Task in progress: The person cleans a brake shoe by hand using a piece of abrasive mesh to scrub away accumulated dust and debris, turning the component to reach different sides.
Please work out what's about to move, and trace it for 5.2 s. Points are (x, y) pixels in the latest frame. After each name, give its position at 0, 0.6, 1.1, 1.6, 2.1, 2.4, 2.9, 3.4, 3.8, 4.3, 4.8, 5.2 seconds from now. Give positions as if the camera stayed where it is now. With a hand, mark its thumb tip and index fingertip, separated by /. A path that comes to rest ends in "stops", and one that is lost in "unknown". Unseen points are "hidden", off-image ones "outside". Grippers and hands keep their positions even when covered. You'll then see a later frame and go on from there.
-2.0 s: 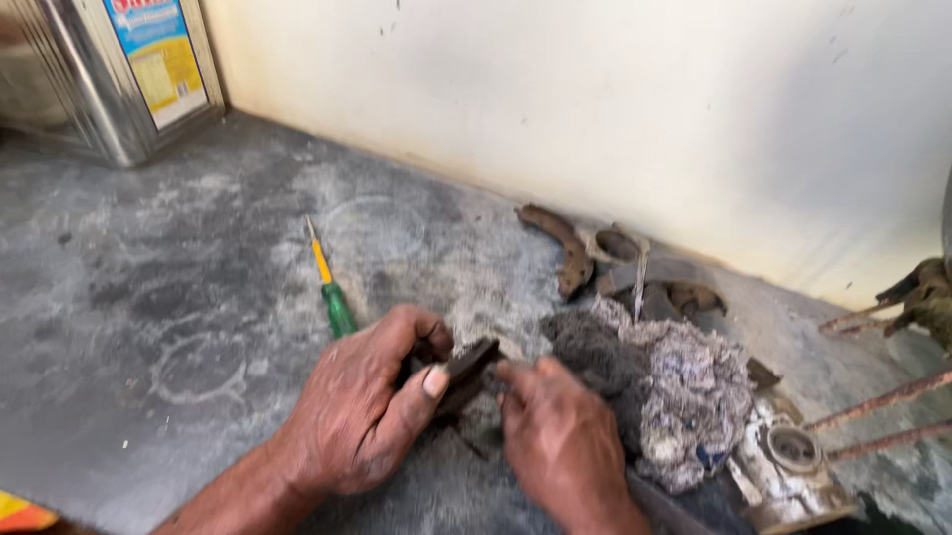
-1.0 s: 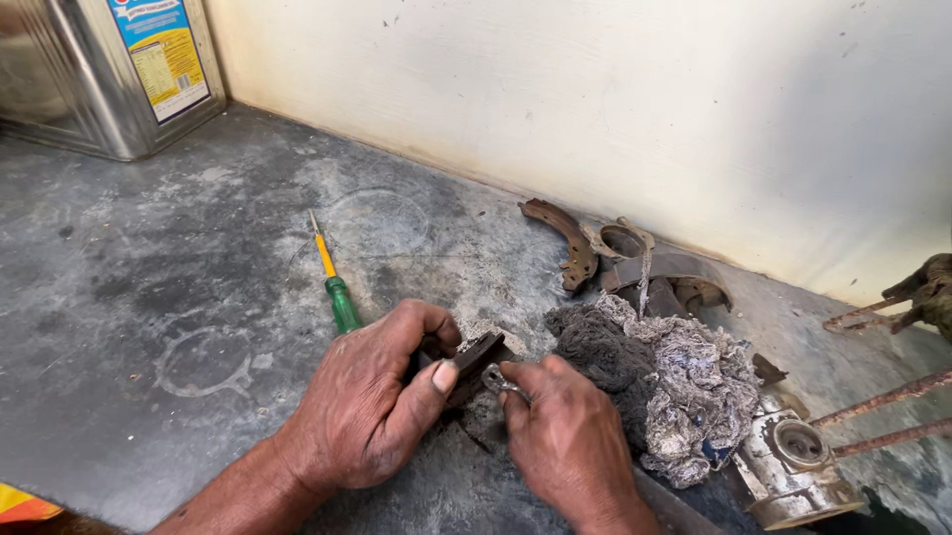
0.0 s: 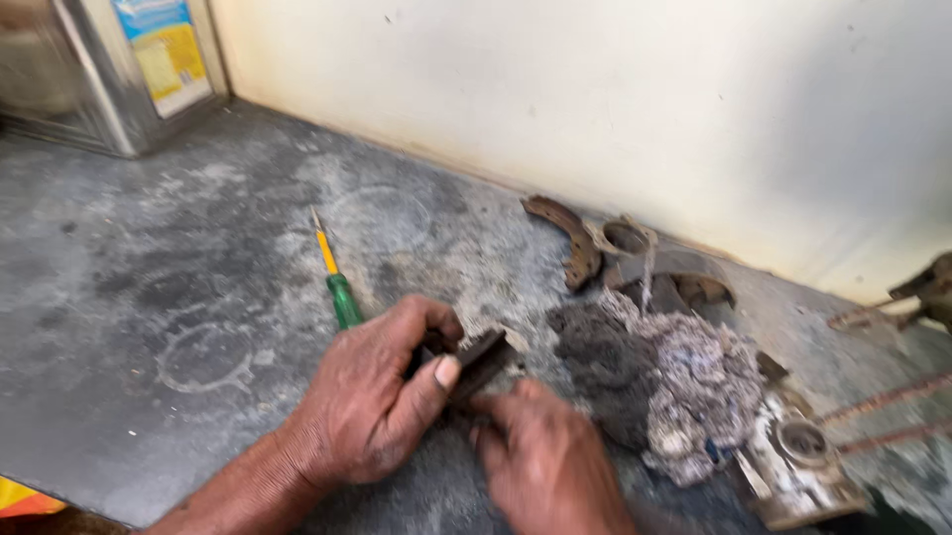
dark curved brake shoe: (474, 367) (476, 364) (481, 362) (483, 361) (481, 359) (486, 342) (488, 326) (484, 330) (484, 334) (487, 329) (482, 335) (478, 332)
long flat metal scraper blade: (643, 514) (656, 486) (657, 479) (654, 496) (639, 493) (636, 476) (518, 352) (515, 343) (643, 451) (652, 455) (659, 476) (661, 474)
left hand: (447, 363)/(444, 332) (456, 364)/(451, 335) (460, 364)/(454, 334) (460, 366)/(455, 335) (449, 350)/(448, 327) (453, 350)/(447, 318) (453, 373)/(452, 335) (452, 399)/(441, 351) (451, 420)/(448, 369) (455, 425)/(455, 367) (449, 438)/(449, 369) (448, 445)/(446, 376)
right hand: (480, 432)/(474, 397) (514, 392)/(509, 358) (510, 399)/(503, 371) (488, 408)/(486, 383) (496, 406)/(491, 380) (496, 378)/(500, 354) (529, 387)/(533, 333) (530, 370)/(533, 337) (519, 371)/(519, 333) (516, 383)/(516, 354) (486, 418)/(486, 397) (498, 429)/(493, 413)

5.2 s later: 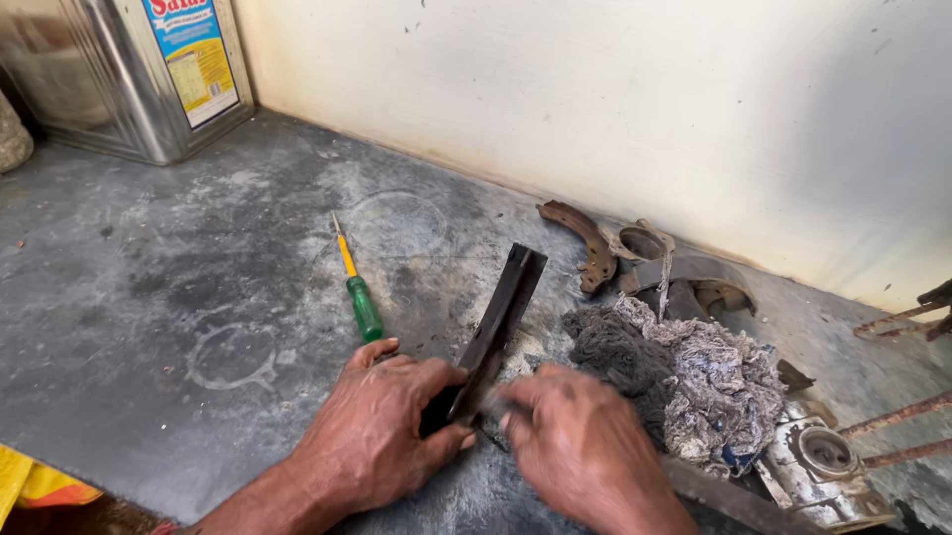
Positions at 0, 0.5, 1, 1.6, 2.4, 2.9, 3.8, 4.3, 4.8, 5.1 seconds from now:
dark curved brake shoe: (495, 333) (493, 330) (493, 333) (497, 332) (493, 333) (497, 329) (493, 325) (487, 326) (479, 317) (491, 326)
long flat metal scraper blade: (681, 477) (678, 467) (686, 476) (693, 487) (677, 489) (673, 495) (653, 501) (641, 504) (648, 480) (537, 410)
left hand: (466, 444)/(463, 377) (468, 454)/(460, 392) (463, 457)/(457, 391) (469, 461)/(461, 393) (479, 449)/(467, 391) (487, 444)/(468, 388) (478, 439)/(472, 387) (488, 438)/(474, 385) (482, 429)/(467, 380) (494, 423)/(467, 364)
right hand: (515, 430)/(511, 413) (515, 433)/(497, 402) (504, 439)/(496, 414) (508, 447)/(497, 426) (520, 431)/(512, 392) (516, 421)/(511, 385) (503, 439)/(511, 428) (512, 414)/(504, 371) (522, 393)/(518, 342) (558, 448)/(562, 402)

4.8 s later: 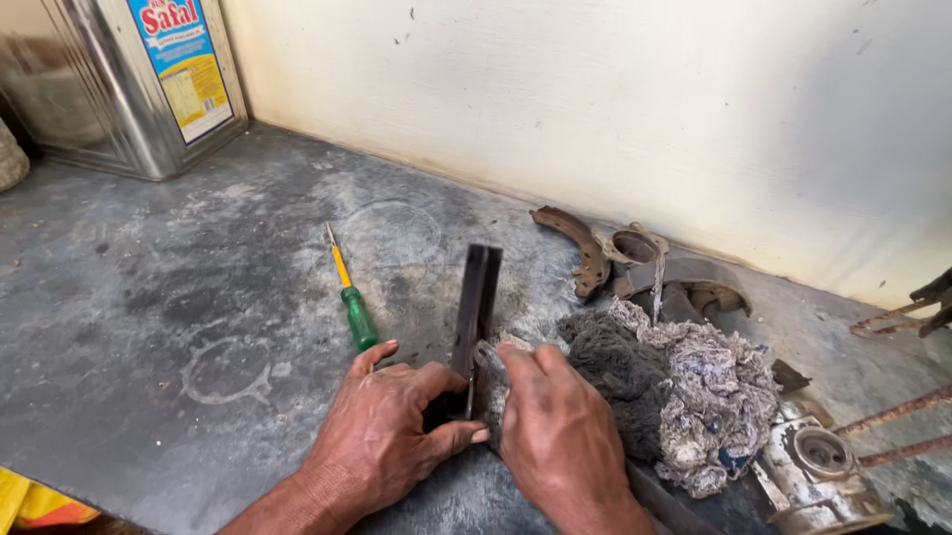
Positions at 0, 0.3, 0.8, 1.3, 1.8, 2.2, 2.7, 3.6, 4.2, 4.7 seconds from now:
dark curved brake shoe: (473, 327) (484, 335) (485, 329) (483, 336) (481, 332) (456, 330) (416, 324) (398, 371) stops
long flat metal scraper blade: (644, 486) (533, 418) (546, 402) (537, 412) (529, 421) (523, 418) (482, 451) (487, 430) (477, 420) (458, 399)
left hand: (477, 438)/(461, 390) (489, 432)/(461, 374) (475, 402)/(454, 356) (458, 292)/(444, 287) (506, 317)/(462, 255) (456, 277)/(443, 229) (357, 233)/(358, 230) (416, 257)/(411, 253) (430, 255)/(420, 255) (424, 258)/(415, 258)
right hand: (517, 401)/(512, 350) (555, 456)/(558, 410) (563, 439)/(569, 429) (593, 422)/(592, 429) (533, 463)/(533, 451) (539, 436)/(522, 408) (492, 481)/(479, 425) (521, 478)/(494, 437) (493, 478)/(491, 441) (492, 456)/(481, 416)

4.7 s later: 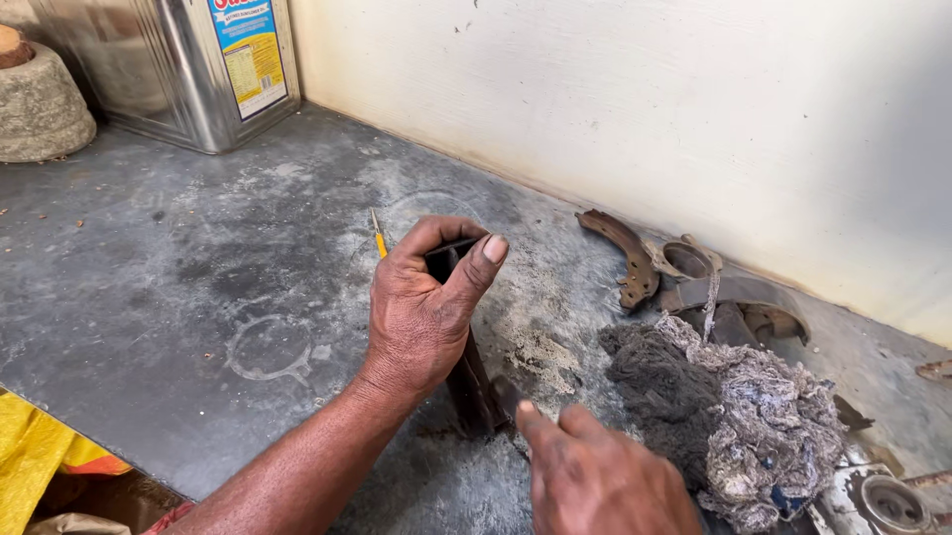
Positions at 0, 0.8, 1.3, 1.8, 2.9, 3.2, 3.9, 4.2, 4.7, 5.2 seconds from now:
dark curved brake shoe: (466, 364) (479, 359) (477, 351) (476, 364) (480, 357) (472, 343) (472, 348) (480, 357) (483, 377) (494, 389)
long flat metal scraper blade: (509, 398) (512, 427) (514, 413) (509, 421) (565, 433) (511, 469) (499, 449) (502, 437) (497, 411) (506, 403)
left hand: (502, 248)/(487, 248) (492, 248)/(489, 254) (486, 245)/(486, 254) (469, 248)/(475, 263) (433, 248)/(445, 255) (395, 230)/(424, 253) (409, 244)/(434, 258) (418, 249)/(445, 268) (421, 260)/(442, 280) (437, 266)/(455, 286)
right hand: (541, 463)/(531, 419) (539, 481)/(522, 432) (544, 473)/(534, 426) (539, 470)/(534, 430) (551, 455)/(554, 399) (539, 497)/(523, 465) (526, 508)/(517, 455) (538, 491)/(528, 446) (537, 468)/(530, 429) (533, 446)/(526, 413)

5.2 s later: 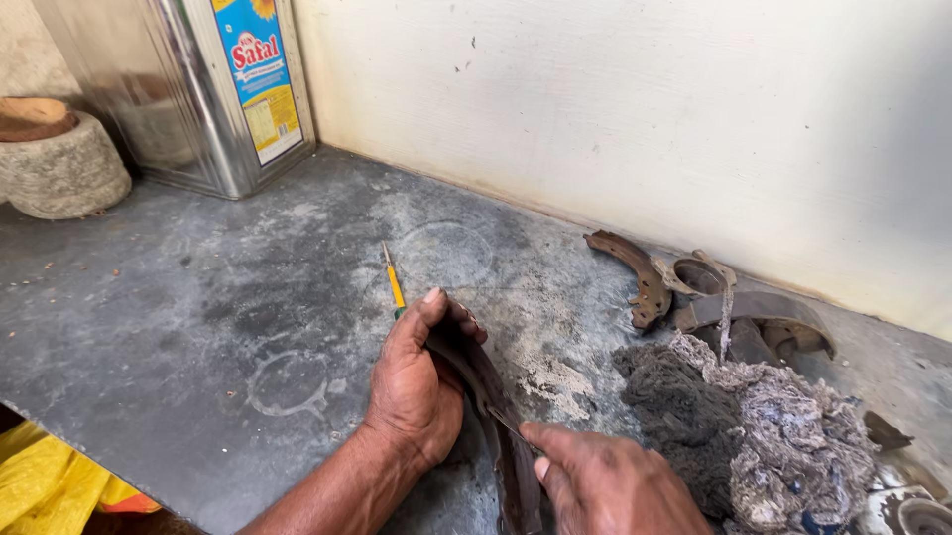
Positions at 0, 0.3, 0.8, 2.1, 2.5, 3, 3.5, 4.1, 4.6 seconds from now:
dark curved brake shoe: (494, 413) (500, 421) (515, 430) (528, 424) (528, 426) (529, 425) (535, 420) (533, 424) (535, 430)
long flat metal scraper blade: (512, 427) (518, 434) (530, 434) (538, 415) (530, 405) (538, 413) (574, 397) (566, 372) (561, 376)
left hand: (431, 296)/(450, 315) (447, 305)/(462, 319) (468, 312)/(487, 333) (478, 322)/(509, 345) (480, 321)/(507, 345) (474, 321)/(510, 347) (481, 319)/(538, 351) (501, 320)/(548, 359) (498, 321)/(551, 354)
right hand: (540, 468)/(532, 435) (551, 469)/(541, 432) (559, 464)/(547, 426) (565, 441)/(556, 412) (560, 442)/(548, 409) (569, 439)/(561, 411) (586, 427)/(584, 386) (587, 407)/(574, 358) (584, 401)/(563, 364)

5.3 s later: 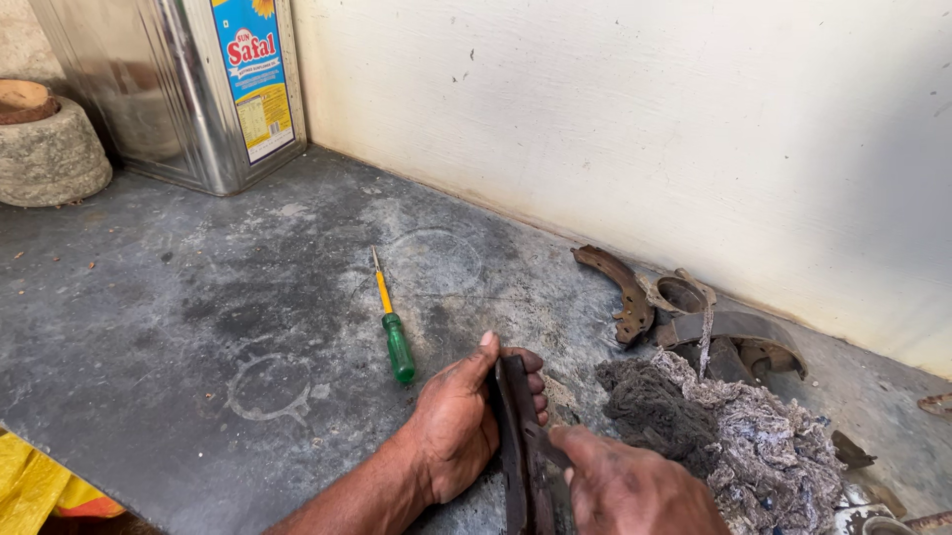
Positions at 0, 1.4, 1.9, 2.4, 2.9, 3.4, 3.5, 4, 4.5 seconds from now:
dark curved brake shoe: (522, 446) (522, 460) (518, 462) (519, 465) (522, 469) (524, 468) (523, 468) (526, 464) (530, 463)
long flat metal scraper blade: (552, 453) outside (780, 525) (761, 480) (748, 490) (549, 459) outside (552, 474) outside
right hand: (565, 463)/(549, 426) (608, 466)/(558, 410) (620, 482)/(571, 456) (621, 481)/(562, 456) (596, 485)/(559, 460) (599, 497)/(569, 451) (594, 493)/(565, 448) (591, 513)/(566, 470) (609, 489)/(573, 450)

